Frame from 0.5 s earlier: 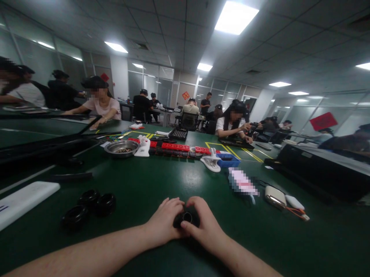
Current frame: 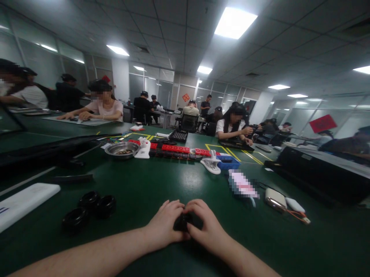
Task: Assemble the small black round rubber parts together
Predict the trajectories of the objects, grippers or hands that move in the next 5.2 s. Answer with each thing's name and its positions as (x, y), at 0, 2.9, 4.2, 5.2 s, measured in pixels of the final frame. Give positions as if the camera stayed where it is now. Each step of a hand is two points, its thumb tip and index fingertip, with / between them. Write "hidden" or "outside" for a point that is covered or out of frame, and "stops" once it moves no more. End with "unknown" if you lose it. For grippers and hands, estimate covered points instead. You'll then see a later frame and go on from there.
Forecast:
left hand: (189, 239)/(189, 214) (188, 239)/(187, 215) (183, 235)/(189, 213) (182, 235)/(189, 213)

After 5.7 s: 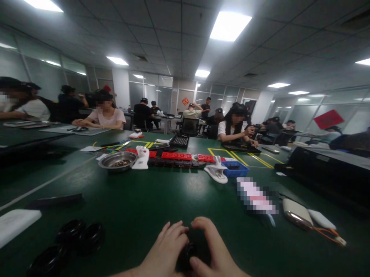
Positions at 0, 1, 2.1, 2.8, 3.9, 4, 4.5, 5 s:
left hand: outside/(193, 245) (189, 276)/(196, 241) (189, 275)/(196, 238) (188, 275)/(194, 243) (187, 274)/(195, 238) (187, 274)/(195, 240) (188, 276)/(195, 241) (189, 272)/(194, 243)
right hand: (193, 261)/(192, 229) (191, 270)/(186, 235) (197, 269)/(184, 245) (191, 264)/(191, 240) (198, 264)/(184, 244) (196, 263)/(186, 238) (191, 264)/(188, 238) (189, 264)/(189, 238)

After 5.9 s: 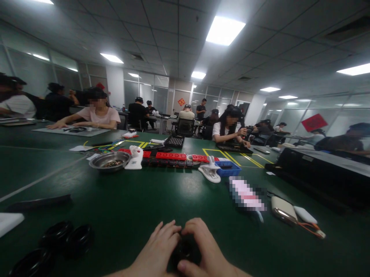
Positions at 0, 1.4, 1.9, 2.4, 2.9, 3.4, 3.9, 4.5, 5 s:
black round rubber part: (185, 250) (184, 250) (185, 249) (184, 249) (183, 249) (183, 247) (181, 251) (183, 252) (178, 258)
left hand: (176, 274)/(187, 240) (175, 274)/(186, 243) (176, 273)/(186, 241) (179, 272)/(185, 240) (181, 272)/(187, 239) (178, 268)/(185, 241) (179, 270)/(184, 247) stops
right hand: (182, 267)/(179, 238) (182, 262)/(184, 234) (186, 257)/(184, 237) (181, 260)/(184, 238) (185, 257)/(182, 240) (180, 263)/(183, 231) (185, 260)/(184, 231) (182, 262)/(180, 241) (186, 266)/(173, 248)

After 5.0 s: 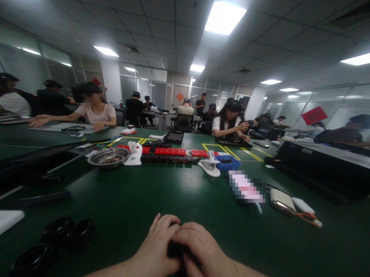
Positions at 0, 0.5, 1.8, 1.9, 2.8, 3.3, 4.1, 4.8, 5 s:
black round rubber part: (179, 250) (180, 248) (184, 242) stops
left hand: (176, 258)/(186, 236) (176, 259)/(186, 234) (186, 258)/(184, 238) stops
right hand: (187, 257)/(174, 241) (184, 260)/(173, 234) (185, 247)/(183, 234) (187, 249)/(180, 232) (188, 244)/(182, 228) (186, 243)/(185, 222) (188, 248)/(182, 235) (186, 248)/(185, 227) (188, 250)/(182, 236)

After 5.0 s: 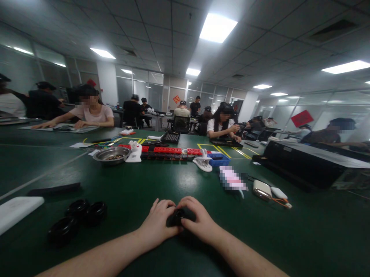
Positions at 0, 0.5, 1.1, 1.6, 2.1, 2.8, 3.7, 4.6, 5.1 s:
black round rubber part: (178, 217) (178, 217) (178, 217) (179, 218) (179, 214) (177, 215) (104, 254) (81, 236) (81, 236)
left hand: (181, 229)/(181, 216) (181, 230)/(181, 215) (180, 232)/(181, 216) (181, 230)/(180, 217) (180, 227)/(179, 213) (178, 226)/(177, 213) (108, 269)/(102, 254) (85, 259)/(64, 261) (40, 194)/(51, 197)
right hand: (183, 220)/(178, 210) (183, 219)/(177, 206) (183, 219)/(181, 200) (183, 219)/(179, 203) (179, 217)/(178, 205) (179, 216)/(179, 202) (183, 211)/(180, 198) (149, 241)/(148, 239) (68, 265)/(80, 257)

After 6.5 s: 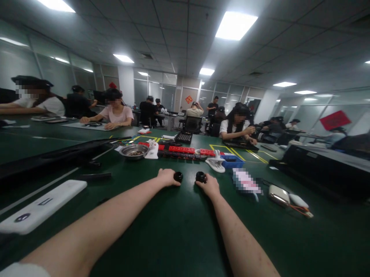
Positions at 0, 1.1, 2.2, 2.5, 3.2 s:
black round rubber part: (178, 177) (196, 209) (191, 219) stops
left hand: (175, 178)/(174, 175) (197, 219)/(197, 210) (195, 233)/(192, 216) (195, 232)/(191, 217) (191, 229)/(193, 215)
right hand: (201, 180)/(202, 176) (190, 212)/(193, 202) (246, 173)/(248, 172) (207, 193)/(209, 191) (194, 223)/(188, 211)

